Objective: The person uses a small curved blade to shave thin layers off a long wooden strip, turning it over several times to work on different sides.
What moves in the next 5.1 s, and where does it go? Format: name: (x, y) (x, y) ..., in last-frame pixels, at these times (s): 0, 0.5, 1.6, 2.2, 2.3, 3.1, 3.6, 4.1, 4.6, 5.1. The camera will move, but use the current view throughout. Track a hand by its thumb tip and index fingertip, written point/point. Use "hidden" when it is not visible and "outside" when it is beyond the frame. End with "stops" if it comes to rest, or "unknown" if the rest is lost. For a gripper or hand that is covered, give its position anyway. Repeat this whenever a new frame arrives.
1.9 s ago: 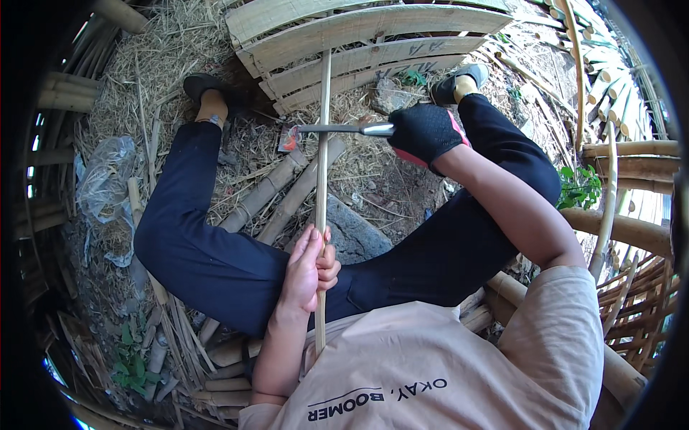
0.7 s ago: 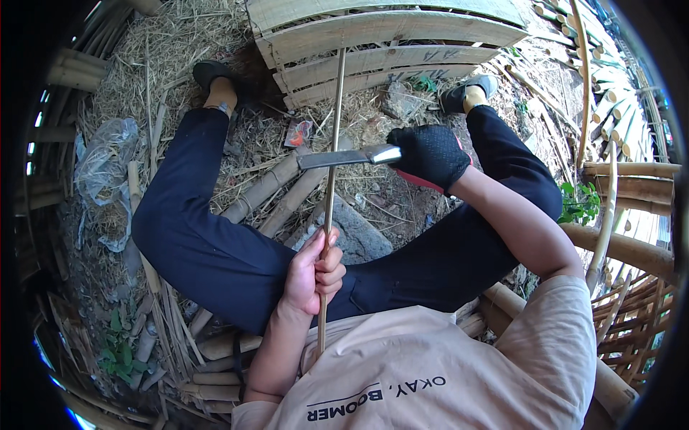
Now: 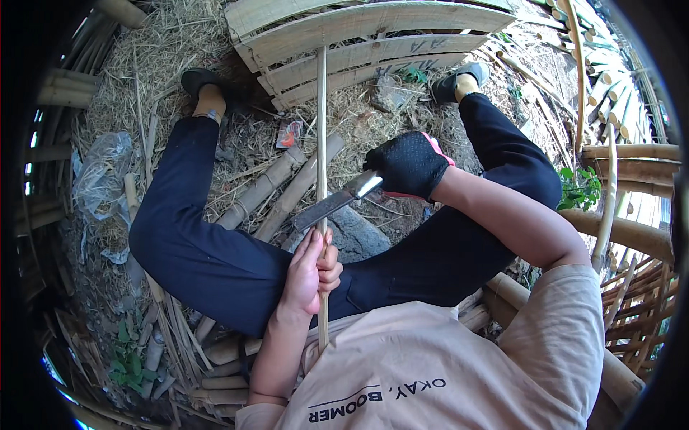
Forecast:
small knife with metal collar: (347, 195) (367, 123) (345, 137) (338, 191) (339, 191) (344, 193) (372, 105) (352, 183) (358, 163) (390, 95)
right hand: (383, 180)/(382, 172) (405, 128)/(409, 124) (386, 141)/(386, 135) (375, 186)/(374, 174) (376, 182)/(375, 172) (382, 187)/(382, 174) (403, 119)/(405, 115) (384, 188)/(387, 177) (395, 158)/(395, 152) (419, 110)/(421, 105)

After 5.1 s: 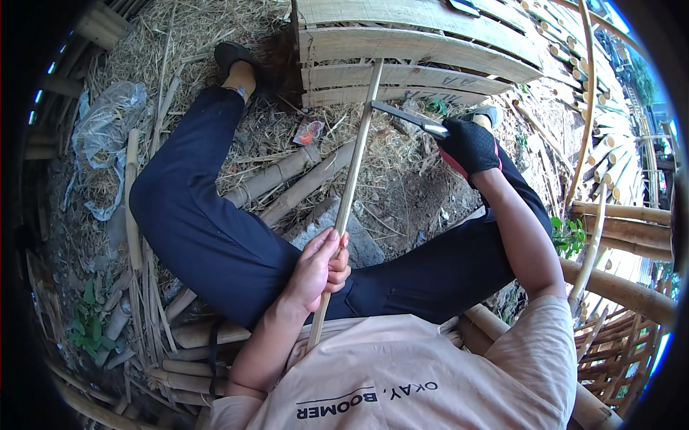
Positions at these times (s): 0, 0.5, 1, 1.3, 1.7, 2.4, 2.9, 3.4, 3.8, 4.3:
small knife with metal collar: (416, 119) (364, 177) (411, 116) (362, 188) (360, 191) (358, 197) (398, 125) (357, 195) (362, 180) (368, 187)
left hand: (336, 230)/(346, 244) (336, 227)/(345, 242) (334, 228)/(343, 243) (330, 231)/(336, 245) (331, 232)/(333, 248) (326, 232)/(331, 246) (326, 231)/(330, 247) (327, 229)/(332, 245) stops
right hand: (438, 139)/(441, 135) (401, 183)/(401, 178) (433, 139)/(436, 135) (397, 190)/(399, 178) (400, 188)/(400, 181) (395, 195)/(397, 186) (428, 141)/(427, 139) (396, 199)/(395, 191) (407, 176)/(407, 173) (394, 191)/(401, 181)

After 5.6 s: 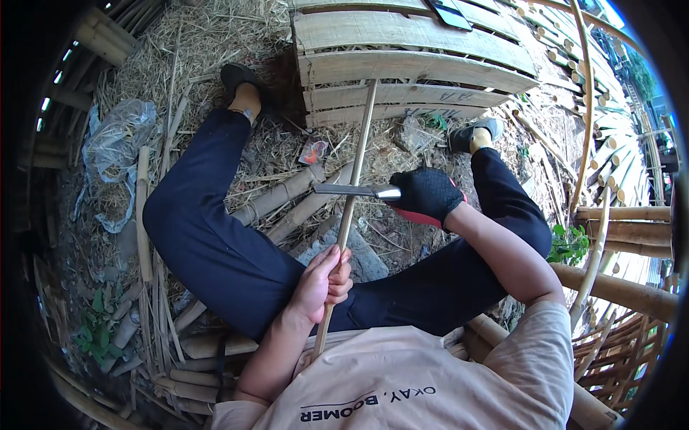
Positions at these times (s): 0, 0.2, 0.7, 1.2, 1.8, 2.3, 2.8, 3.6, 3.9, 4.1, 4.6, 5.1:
small knife with metal collar: (368, 191) (367, 193) (412, 137) (371, 190) (412, 135) (363, 200) (361, 205) (363, 202) (364, 204) (392, 152) (365, 220) (398, 158)
right hand: (395, 202)/(400, 193) (401, 200)/(403, 192) (429, 158)/(435, 154) (397, 202)/(401, 195) (430, 152)/(438, 148) (393, 205)/(395, 195) (391, 210)/(395, 199) (390, 213)/(394, 202) (396, 208)/(400, 201) (418, 172)/(421, 168) (392, 228)/(397, 216) (420, 176)/(425, 170)

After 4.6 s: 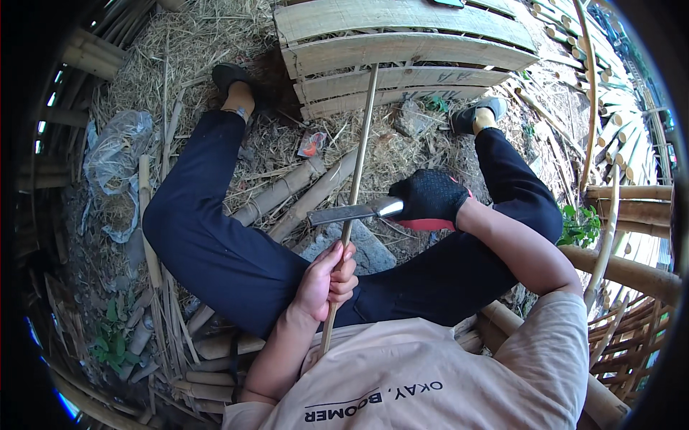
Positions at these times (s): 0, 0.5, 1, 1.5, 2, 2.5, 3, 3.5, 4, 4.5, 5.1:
small knife with metal collar: (366, 211) (396, 144) (367, 212) (397, 140) (374, 194) (411, 129) (362, 197) (392, 143) (363, 208) (392, 144) (366, 195)
right hand: (394, 218)/(399, 204) (420, 161)/(425, 155) (398, 220)/(401, 207) (421, 161)/(424, 154) (405, 208)/(410, 199) (432, 150)/(435, 146) (394, 207)/(397, 198) (418, 160)/(420, 156) (391, 213)/(392, 198) (409, 164)/(417, 156) (397, 199)/(399, 189)

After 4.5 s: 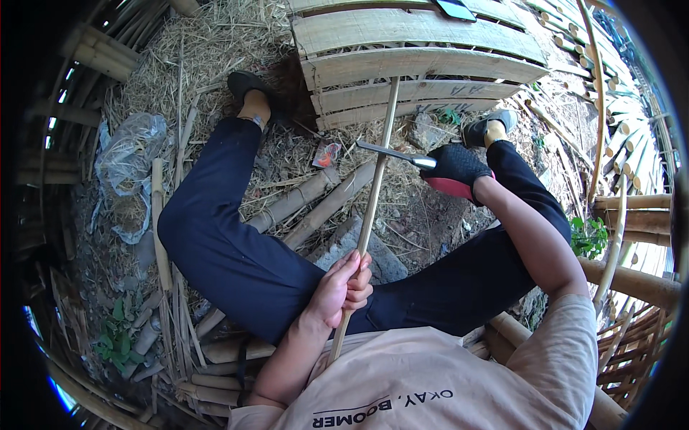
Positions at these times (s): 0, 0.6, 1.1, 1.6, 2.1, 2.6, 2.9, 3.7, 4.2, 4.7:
small knife with metal collar: (405, 157) (379, 207) (408, 135) (380, 208) (414, 131) (381, 211) (390, 188) (416, 147) (394, 168) (388, 174)
right hand: (421, 177)/(429, 169) (410, 212)/(411, 201) (424, 162)/(431, 155) (407, 222)/(411, 212) (427, 155)/(438, 147) (408, 216)/(408, 203) (413, 201)/(420, 195) (429, 171)/(438, 164) (424, 178)/(426, 174) (408, 193)/(418, 180)

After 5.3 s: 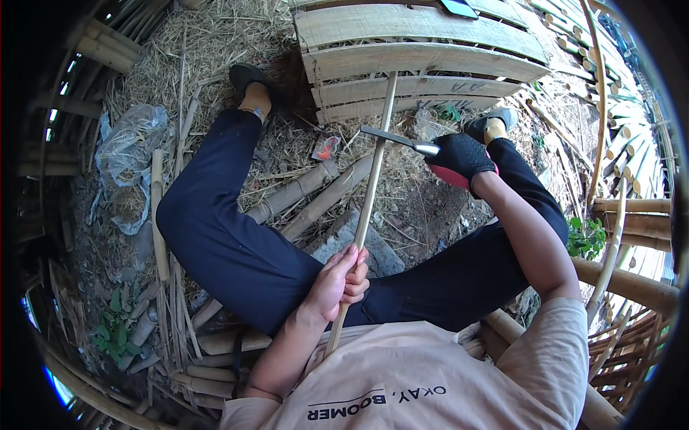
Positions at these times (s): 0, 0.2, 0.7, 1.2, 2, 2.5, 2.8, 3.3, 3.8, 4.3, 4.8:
small knife with metal collar: (408, 142) (409, 138) (388, 173) (436, 119) (414, 139) (392, 174) (388, 185) (431, 117) (382, 171) (383, 187) (384, 185)
right hand: (427, 160)/(436, 154) (423, 161)/(433, 152) (416, 189)/(418, 183) (449, 144)/(458, 139) (436, 160)/(439, 155) (414, 192)/(419, 179) (413, 200)/(417, 189) (442, 142)/(456, 137) (405, 189)/(416, 171) (407, 198)/(420, 185) (414, 189)/(419, 181)

